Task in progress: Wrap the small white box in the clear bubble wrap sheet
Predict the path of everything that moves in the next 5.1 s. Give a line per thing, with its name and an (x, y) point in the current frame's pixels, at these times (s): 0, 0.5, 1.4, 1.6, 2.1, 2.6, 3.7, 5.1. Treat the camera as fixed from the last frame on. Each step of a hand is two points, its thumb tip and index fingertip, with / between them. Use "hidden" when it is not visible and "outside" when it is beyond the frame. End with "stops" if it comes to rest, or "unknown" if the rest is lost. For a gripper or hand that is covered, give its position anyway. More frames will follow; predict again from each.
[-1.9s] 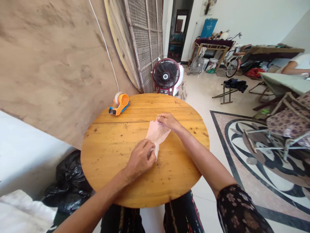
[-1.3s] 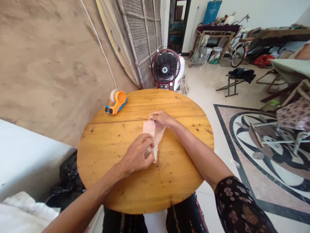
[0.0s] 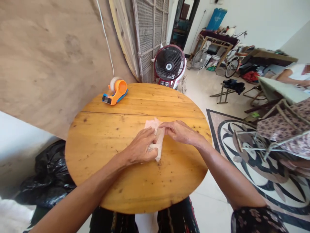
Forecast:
left hand: (153, 150)/(154, 146) (152, 150)/(153, 147) (153, 149)/(154, 146) (153, 150)/(154, 146) (152, 150)/(153, 143) (153, 149)/(154, 140) (153, 149)/(150, 146) (153, 149)/(153, 148)
right hand: (169, 130)/(158, 126) (163, 129)/(152, 129) (156, 133)/(151, 126) (156, 134)/(152, 130) (154, 133)/(157, 133) (153, 132)/(155, 130) (158, 143)/(152, 143) (157, 158)/(149, 143)

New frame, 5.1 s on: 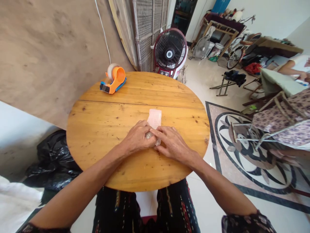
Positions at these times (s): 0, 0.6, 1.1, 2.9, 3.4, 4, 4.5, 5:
left hand: (154, 136)/(154, 136) (156, 135)/(151, 139) (155, 127)/(149, 135) (142, 120)/(139, 124) (145, 127)/(145, 130) (146, 126)/(141, 131) (146, 127)/(143, 133) (147, 129)/(141, 133)
right hand: (158, 145)/(150, 131) (158, 142)/(149, 133) (155, 139)/(153, 133) (152, 133)/(156, 134) (153, 132)/(156, 134) (156, 128)/(150, 123) (156, 124)/(155, 128) (148, 143)/(150, 133)

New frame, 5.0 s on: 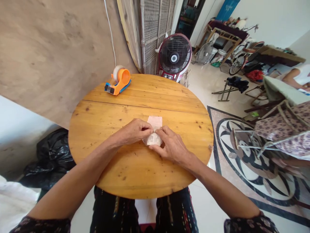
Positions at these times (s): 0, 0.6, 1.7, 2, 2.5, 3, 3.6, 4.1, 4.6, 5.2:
small white box with red print: (154, 139) (155, 132) stops
left hand: (151, 133)/(145, 137) (151, 123)/(150, 128) (153, 129)/(149, 131) (151, 130)/(148, 132) (153, 132)/(149, 131) (153, 133)/(149, 131) (152, 132)/(149, 131) (152, 132)/(150, 131) (151, 131)/(149, 119) (153, 130)/(151, 129)
right hand: (151, 148)/(154, 137) (153, 128)/(159, 134) (157, 133)/(156, 132) (157, 134)/(156, 132) (156, 134)/(156, 131) (160, 124)/(160, 121) (153, 120)/(153, 120) (154, 116)/(154, 119) (155, 120)/(155, 123) (154, 124)/(154, 129)

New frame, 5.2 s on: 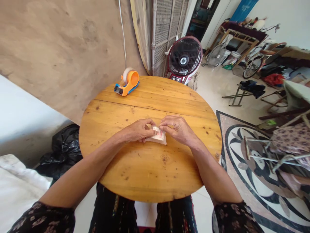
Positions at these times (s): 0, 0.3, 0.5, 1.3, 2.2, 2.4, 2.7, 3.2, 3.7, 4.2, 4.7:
clear pinkish bubble wrap sheet: (158, 137) (157, 137) (157, 137) (157, 135) (157, 132) (157, 132) (157, 133) (158, 132) (158, 132) (158, 132) (157, 129)
left hand: (157, 133)/(156, 132) (156, 133)/(156, 131) (157, 132)/(156, 131) (150, 127)/(152, 124) (160, 138)/(162, 127) (161, 137)/(163, 129) (157, 143)/(163, 121) (160, 137)/(162, 129) (159, 136)/(161, 131) (158, 137)/(163, 126) (157, 134)/(159, 117)
right hand: (159, 127)/(159, 132) (160, 130)/(159, 135) (160, 132)/(160, 137) (169, 116)/(170, 120) (161, 138)/(158, 118) (159, 137)/(157, 122) (161, 143)/(157, 118) (161, 138)/(158, 116) (160, 137)/(158, 117) (159, 138)/(157, 119) (160, 135)/(159, 113)

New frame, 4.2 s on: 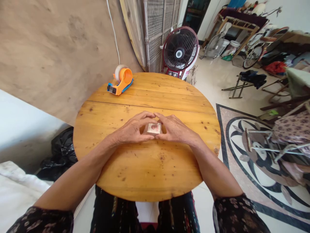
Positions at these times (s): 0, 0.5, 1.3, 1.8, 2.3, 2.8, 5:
left hand: (153, 136)/(158, 124) (152, 133)/(154, 115) (148, 137)/(148, 126) (145, 136)/(148, 122) (146, 135)/(151, 133) (137, 121)/(140, 115) (149, 142)/(147, 125)
right hand: (155, 136)/(152, 117) (155, 134)/(153, 110) (158, 138)/(156, 122) (165, 137)/(161, 123) (165, 131)/(163, 133) (169, 116)/(163, 110) (157, 131)/(155, 121)

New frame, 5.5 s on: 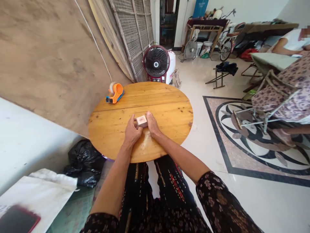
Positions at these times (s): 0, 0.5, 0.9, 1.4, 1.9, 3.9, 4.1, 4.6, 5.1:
left hand: (140, 128)/(134, 114) (140, 128)/(134, 114) (139, 127)/(134, 114) (139, 128)/(134, 114) (139, 128)/(134, 114) (139, 128)/(134, 115) (135, 126)/(132, 116) (136, 126)/(134, 115) (129, 123)/(128, 118)
right hand: (148, 112)/(144, 110) (148, 112)/(144, 111) (148, 111)/(143, 112) (148, 112)/(145, 111) (148, 112)/(145, 110) (144, 114)/(143, 110) (151, 110)/(149, 107) (144, 114)/(143, 110) (156, 115)/(156, 110)

